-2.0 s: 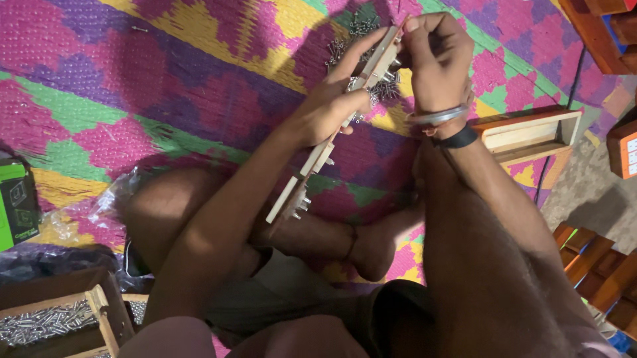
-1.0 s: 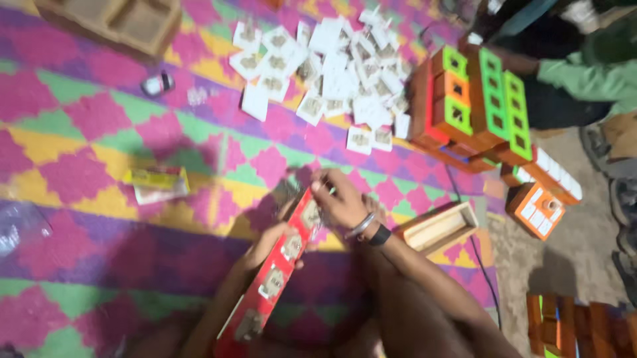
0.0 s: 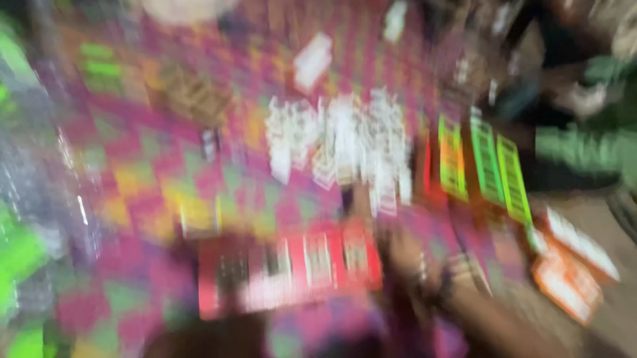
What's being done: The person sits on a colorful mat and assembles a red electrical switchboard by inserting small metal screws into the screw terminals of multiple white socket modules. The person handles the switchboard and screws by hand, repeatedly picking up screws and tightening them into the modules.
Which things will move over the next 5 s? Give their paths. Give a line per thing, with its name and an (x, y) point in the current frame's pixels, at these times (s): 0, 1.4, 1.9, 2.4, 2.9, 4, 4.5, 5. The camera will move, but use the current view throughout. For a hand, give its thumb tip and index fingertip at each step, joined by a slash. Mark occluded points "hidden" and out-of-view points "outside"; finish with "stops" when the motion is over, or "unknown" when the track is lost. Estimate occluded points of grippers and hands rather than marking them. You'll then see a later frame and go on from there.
red switchboard panel with four sockets: (291, 268) (267, 218) (252, 207) (255, 211) (263, 208) (274, 205) stops
left hand: (278, 215)/(326, 222) (284, 260)/(290, 255) (275, 242)/(268, 227) (283, 239)/(272, 225) (287, 241)/(283, 230) (298, 249)/(291, 241) (300, 246)/(293, 239) (298, 250)/(298, 240)
right hand: (372, 248)/(369, 240) (313, 265)/(310, 273) (335, 237)/(335, 240) (324, 242)/(326, 236) (320, 234)/(322, 233) (304, 230)/(303, 230) (303, 228)/(302, 227) (306, 234)/(302, 231)

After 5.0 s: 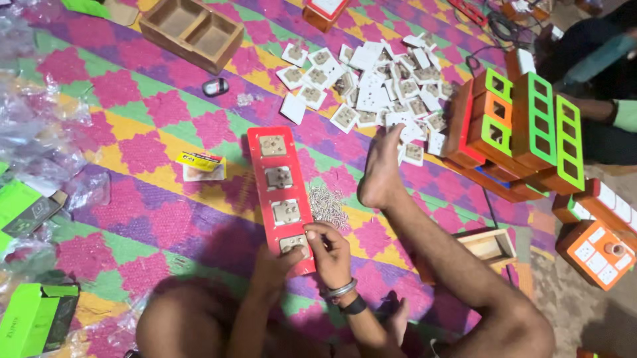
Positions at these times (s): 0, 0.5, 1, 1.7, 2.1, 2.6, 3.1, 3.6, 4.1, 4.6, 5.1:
right hand: (309, 234)/(306, 229) (311, 238)/(307, 234) (311, 239)/(308, 235) (310, 239)/(308, 233) (310, 237)/(308, 230) (311, 238)/(310, 232) (308, 245)/(308, 234) (313, 241)/(306, 231) (325, 230)/(318, 222) (337, 240)/(340, 230) (335, 244)/(333, 240)

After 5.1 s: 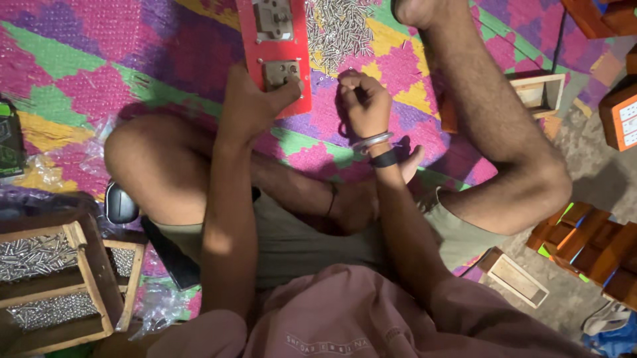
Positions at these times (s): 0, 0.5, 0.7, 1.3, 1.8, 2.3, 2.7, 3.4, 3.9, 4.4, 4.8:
red switchboard panel with four sockets: (271, 4) (277, 33) (288, 47) outside outside outside outside outside outside outside outside
left hand: (298, 80)/(292, 78) (301, 111)/(297, 104) (305, 132)/(305, 124) (308, 91)/(307, 78) (308, 94)/(306, 81) (307, 92)/(303, 73) (307, 86)/(305, 64) (307, 86)/(305, 66) (308, 88)/(308, 71) (315, 95)/(310, 74) (319, 106)/(317, 79)
right hand: (347, 87)/(346, 80) (333, 98)/(338, 98) (340, 115)/(340, 115) (330, 66)/(325, 62) (325, 67)/(325, 62) (321, 80)/(320, 68) (325, 90)/(320, 63) (327, 102)/(326, 74) (327, 105)/(326, 70) (327, 117)/(333, 70) (328, 112)/(330, 75)

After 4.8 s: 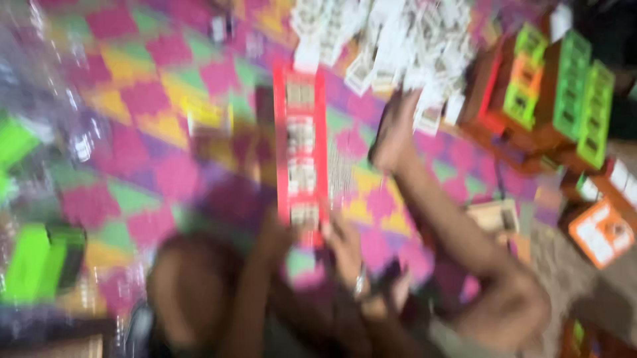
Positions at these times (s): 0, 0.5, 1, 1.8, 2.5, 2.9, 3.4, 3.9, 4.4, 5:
red switchboard panel with four sockets: (302, 155) (319, 163) (326, 175) (288, 169) (296, 184) (302, 186) (302, 190) stops
left hand: (316, 219)/(314, 201) (319, 236)/(320, 222) (318, 235)/(310, 202) (279, 177)/(288, 180) (287, 193)/(294, 185) (293, 192)/(303, 195) (305, 202)/(307, 199) (304, 199)/(307, 197) (302, 203)/(301, 207) (304, 204)/(306, 205)
right hand: (323, 223)/(323, 198) (342, 206)/(336, 195) (342, 207)/(346, 193) (364, 171)/(368, 167) (359, 184)/(361, 186) (342, 202)/(340, 199) (326, 218)/(322, 213) (326, 217)/(322, 211) (329, 219)/(326, 214) (327, 229)/(323, 226)

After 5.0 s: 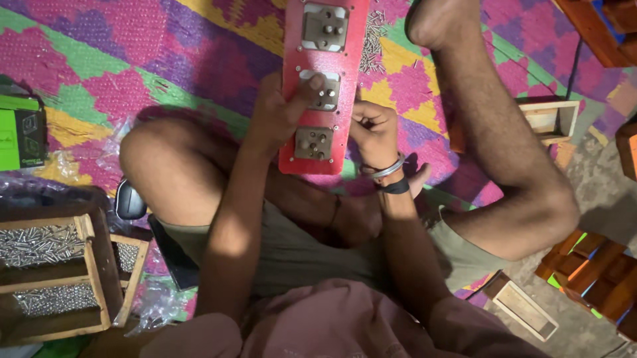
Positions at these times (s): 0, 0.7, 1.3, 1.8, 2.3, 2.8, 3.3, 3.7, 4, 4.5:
red switchboard panel with four sockets: (321, 62) (324, 61) (328, 51) (312, 60) (320, 59) (333, 54) (322, 56) (303, 44) (301, 46) (314, 33)
left hand: (318, 81)/(320, 84) (324, 79)/(322, 84) (326, 77)/(325, 85) (314, 79)/(303, 72) (321, 74)/(324, 68) (326, 92)/(330, 88) (329, 113)/(327, 89) (319, 102)/(318, 77) (320, 101)/(318, 82) (331, 88)/(327, 56)
right hand: (344, 118)/(340, 115) (356, 111)/(363, 102) (354, 107)/(372, 107) (343, 104)/(353, 104) (342, 109)/(362, 115) (350, 108)/(367, 113) (344, 108)/(367, 120) (378, 91)/(380, 91) (414, 72)/(422, 67) (416, 68)/(420, 73)

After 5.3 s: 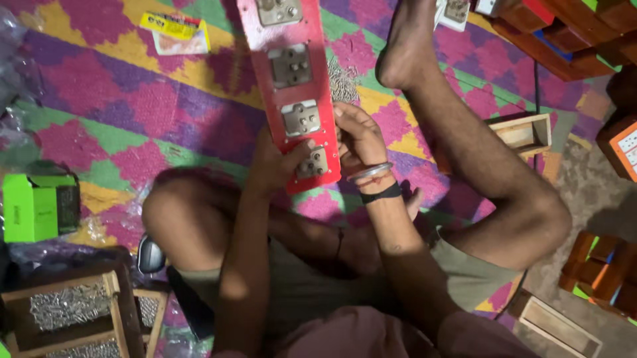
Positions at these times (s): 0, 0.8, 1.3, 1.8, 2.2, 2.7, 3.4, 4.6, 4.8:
red switchboard panel with four sockets: (296, 94) (314, 104) (312, 105) (311, 109) (309, 113) (304, 120) (263, 102) (290, 111) (292, 111)
left hand: (310, 144)/(308, 120) (318, 154)/(316, 127) (315, 152)/(313, 126) (308, 154)/(312, 134) (304, 158)/(313, 132) (311, 164)/(314, 134) (292, 142)/(282, 113) (304, 149)/(304, 130) (305, 149)/(306, 132)
right hand: (339, 112)/(332, 105) (340, 111)/(330, 104) (346, 105)/(330, 107) (339, 116)/(334, 121) (334, 121)/(331, 123) (332, 123)/(335, 119) (381, 121)/(379, 123) (316, 111)/(314, 110) (317, 112)/(315, 110)

